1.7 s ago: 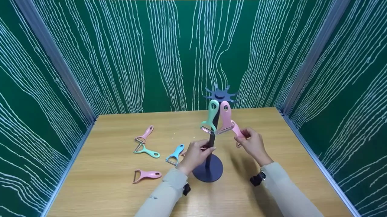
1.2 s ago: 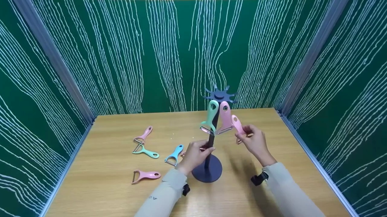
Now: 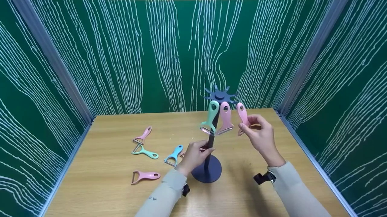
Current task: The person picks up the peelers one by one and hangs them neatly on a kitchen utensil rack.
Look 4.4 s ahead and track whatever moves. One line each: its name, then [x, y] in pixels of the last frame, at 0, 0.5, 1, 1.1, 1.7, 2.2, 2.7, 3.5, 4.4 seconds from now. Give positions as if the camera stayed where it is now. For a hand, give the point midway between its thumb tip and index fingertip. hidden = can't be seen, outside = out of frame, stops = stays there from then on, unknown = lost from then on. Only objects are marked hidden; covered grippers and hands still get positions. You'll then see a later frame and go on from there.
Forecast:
pink peeler: [244, 118] [246, 116] [246, 114] [246, 114] [239, 111] [239, 108] [238, 106] stops
left hand: [222, 146] [222, 146] [222, 146] [222, 146] [222, 146] [222, 147] [222, 146] [219, 143] [197, 146]
right hand: [250, 120] [252, 119] [253, 119] [252, 118] [248, 115] [247, 111] [246, 107] [245, 116] [222, 138]

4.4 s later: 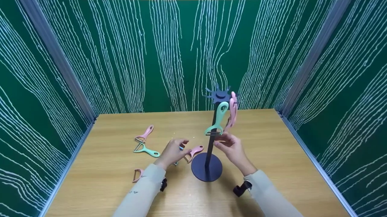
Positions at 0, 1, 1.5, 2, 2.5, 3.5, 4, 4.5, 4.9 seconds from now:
pink peeler: [195, 152] [195, 152] [198, 146] [199, 147] [196, 143] [189, 135] [187, 128] [190, 125] [186, 121]
left hand: [198, 145] [203, 148] [205, 148] [203, 151] [201, 146] [195, 139] [192, 134] [194, 129] [194, 126]

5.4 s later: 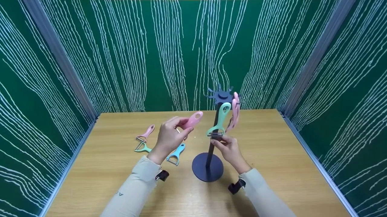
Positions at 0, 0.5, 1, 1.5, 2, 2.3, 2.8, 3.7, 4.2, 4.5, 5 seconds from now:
pink peeler: [191, 122] [194, 120] [196, 118] [201, 113] [208, 113] [210, 114] [212, 117] stops
left hand: [199, 123] [202, 121] [205, 118] [210, 115] [217, 115] [219, 116] [220, 119] [210, 116] [200, 120] [198, 124] [195, 132]

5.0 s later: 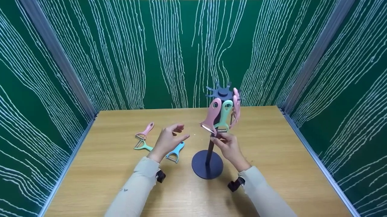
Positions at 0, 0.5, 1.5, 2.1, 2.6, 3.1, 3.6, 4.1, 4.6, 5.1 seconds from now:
blue peeler: [176, 151] [176, 151] [178, 149] [177, 149] [176, 148] [176, 139] [177, 132] [178, 126] [181, 123] [185, 120]
left hand: [195, 129] [192, 136] [189, 146] [186, 151] [186, 146] [186, 138] [187, 131] [188, 126] [191, 122] [196, 120]

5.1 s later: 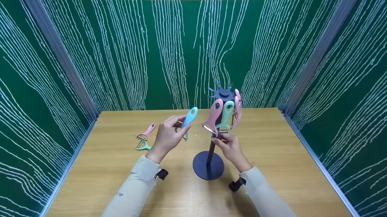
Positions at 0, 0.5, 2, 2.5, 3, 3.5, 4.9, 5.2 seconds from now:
blue peeler: [188, 120] [192, 116] [201, 105] [204, 108] [211, 114] [216, 115] stops
left hand: [197, 120] [200, 117] [208, 107] [211, 110] [218, 116] [218, 118] [184, 130] [179, 135]

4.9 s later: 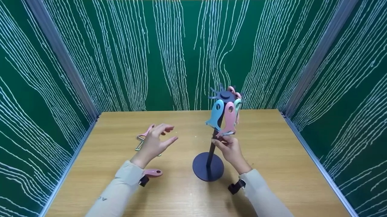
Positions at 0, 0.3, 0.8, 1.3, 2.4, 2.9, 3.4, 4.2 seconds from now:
pink peeler: [151, 173] [151, 173] [151, 173] [151, 173] [148, 172] [151, 171] [153, 166] [159, 152]
left hand: [184, 131] [179, 136] [173, 145] [167, 157] [159, 171] [158, 170] [162, 166] [168, 152]

